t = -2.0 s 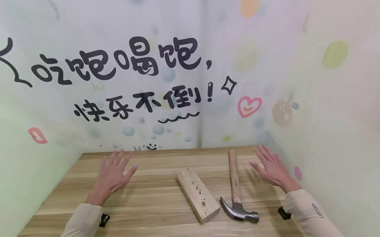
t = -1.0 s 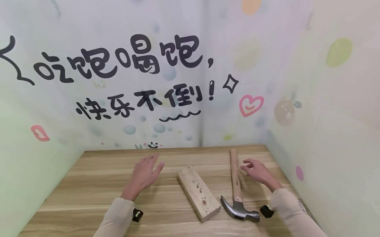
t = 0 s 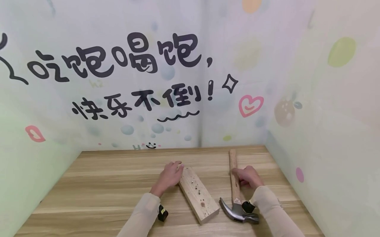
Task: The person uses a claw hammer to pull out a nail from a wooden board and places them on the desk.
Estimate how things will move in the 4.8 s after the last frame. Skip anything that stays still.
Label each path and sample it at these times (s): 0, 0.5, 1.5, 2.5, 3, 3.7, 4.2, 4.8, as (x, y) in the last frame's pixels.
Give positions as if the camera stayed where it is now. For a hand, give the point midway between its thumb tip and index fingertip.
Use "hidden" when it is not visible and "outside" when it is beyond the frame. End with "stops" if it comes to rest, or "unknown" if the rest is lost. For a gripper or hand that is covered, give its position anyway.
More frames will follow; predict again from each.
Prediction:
claw hammer with wooden handle: (236, 190) (235, 190) (241, 186) (222, 178) (207, 176) (202, 173) stops
right hand: (234, 175) (234, 175) (234, 160) (210, 159) (190, 158) (186, 156) stops

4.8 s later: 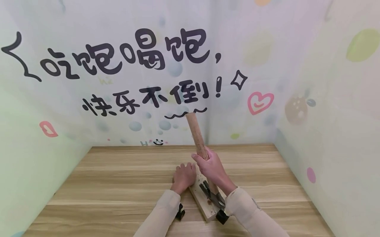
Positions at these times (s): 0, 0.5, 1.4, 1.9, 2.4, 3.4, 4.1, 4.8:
claw hammer with wooden handle: (209, 171) (216, 177) (231, 180) (231, 174) (230, 172) (229, 172) (228, 174) (223, 177)
small metal nail: hidden hidden (211, 190) (208, 186) (208, 187) (206, 187) (203, 185) (183, 180)
left hand: (192, 166) (192, 166) (192, 165) (189, 163) (190, 167) (205, 191) (202, 185) (183, 178)
right hand: (193, 155) (204, 163) (223, 169) (225, 162) (225, 159) (223, 157) (219, 160) (213, 161)

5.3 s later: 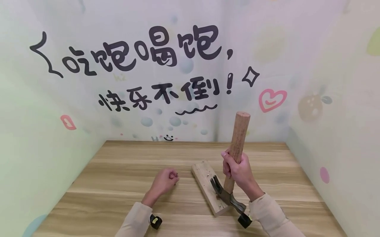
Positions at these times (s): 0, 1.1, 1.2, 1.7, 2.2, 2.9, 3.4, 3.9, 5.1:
claw hammer with wooden handle: (232, 172) (232, 171) (233, 171) (232, 171) (232, 172) (227, 171) (222, 170) (216, 165) (214, 165)
small metal nail: (177, 176) (171, 181) (171, 180) (172, 180) (171, 181) stops
left hand: (177, 179) (170, 183) (171, 183) (172, 182) (184, 168) (201, 163) stops
right hand: (223, 156) (224, 157) (224, 157) (224, 157) (222, 158) (215, 160) (210, 154) (203, 148) (199, 146)

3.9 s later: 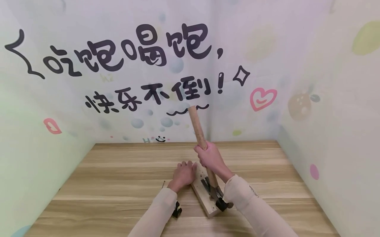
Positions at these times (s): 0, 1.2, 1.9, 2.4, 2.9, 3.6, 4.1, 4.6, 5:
claw hammer with wooden handle: (209, 166) (206, 166) (206, 166) (209, 168) (219, 175) (220, 177) (223, 178) (226, 178) (231, 170)
right hand: (195, 149) (191, 147) (191, 148) (196, 151) (207, 163) (209, 164) (213, 166) (217, 163) (224, 157)

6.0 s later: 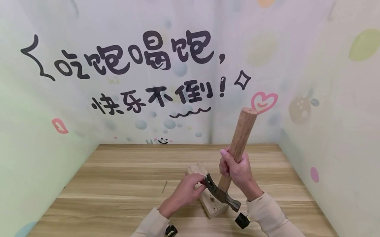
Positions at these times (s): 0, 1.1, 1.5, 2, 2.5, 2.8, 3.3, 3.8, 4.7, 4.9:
claw hammer with wooden handle: (230, 169) (227, 171) (224, 173) (222, 173) stops
small metal nail: (206, 182) (202, 181) (194, 180) (181, 177) (163, 180) (160, 182) (159, 183) stops
left hand: (206, 185) (203, 182) (194, 181) (183, 178) (164, 182) (161, 184) (160, 184) (160, 183) (189, 167) (192, 167)
right hand: (223, 156) (218, 158) (215, 160) (213, 161) stops

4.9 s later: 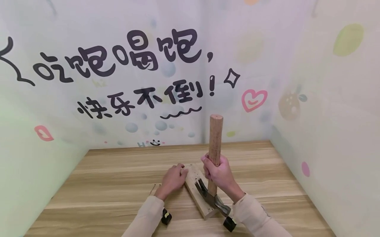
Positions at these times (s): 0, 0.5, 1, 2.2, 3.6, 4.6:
claw hammer with wooden handle: (213, 173) (207, 171) (200, 165) (194, 160) (212, 166) (212, 169)
right hand: (202, 161) (195, 156) (187, 149) (177, 146) (205, 156) (203, 159)

